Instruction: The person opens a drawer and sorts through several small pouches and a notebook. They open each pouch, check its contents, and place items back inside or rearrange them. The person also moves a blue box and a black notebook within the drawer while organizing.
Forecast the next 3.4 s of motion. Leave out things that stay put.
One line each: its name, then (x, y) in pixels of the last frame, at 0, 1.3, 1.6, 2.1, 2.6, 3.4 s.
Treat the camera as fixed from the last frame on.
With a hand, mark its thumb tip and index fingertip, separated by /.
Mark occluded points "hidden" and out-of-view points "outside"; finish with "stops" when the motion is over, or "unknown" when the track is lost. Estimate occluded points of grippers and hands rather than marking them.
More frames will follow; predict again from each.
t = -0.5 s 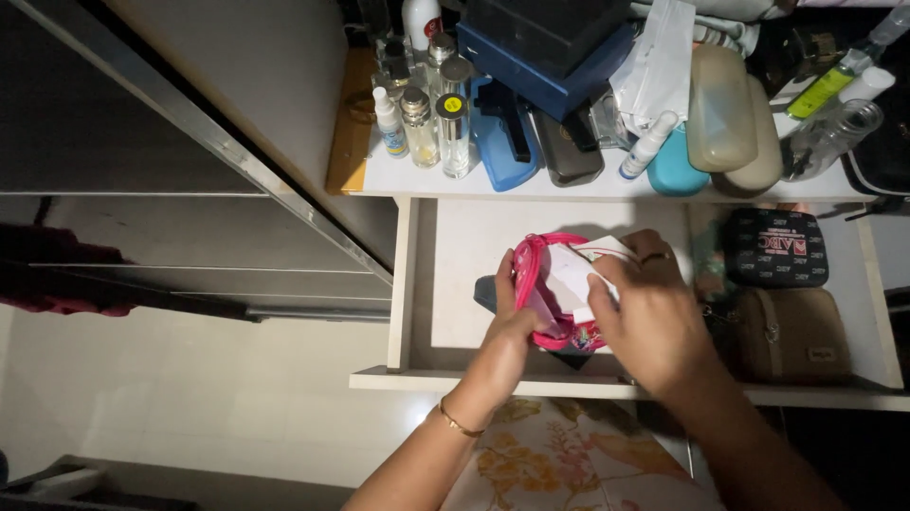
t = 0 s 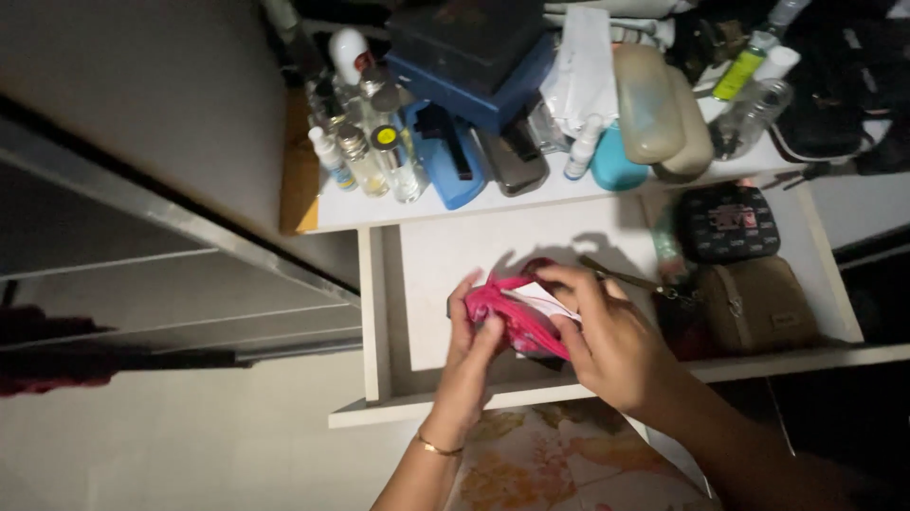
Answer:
pink patterned zip pouch: (515, 318) (650, 346) (660, 349) (595, 273) (586, 265) (560, 302)
left hand: (498, 316)/(481, 283) (649, 302)/(642, 306) (661, 296)/(655, 293) (535, 245)/(550, 260) (591, 268)/(568, 247) (558, 320)/(527, 268)
right hand: (558, 315)/(541, 281) (667, 292)/(642, 289) (671, 286)/(650, 287) (659, 301)/(657, 301) (623, 297)/(617, 245) (813, 93)/outside

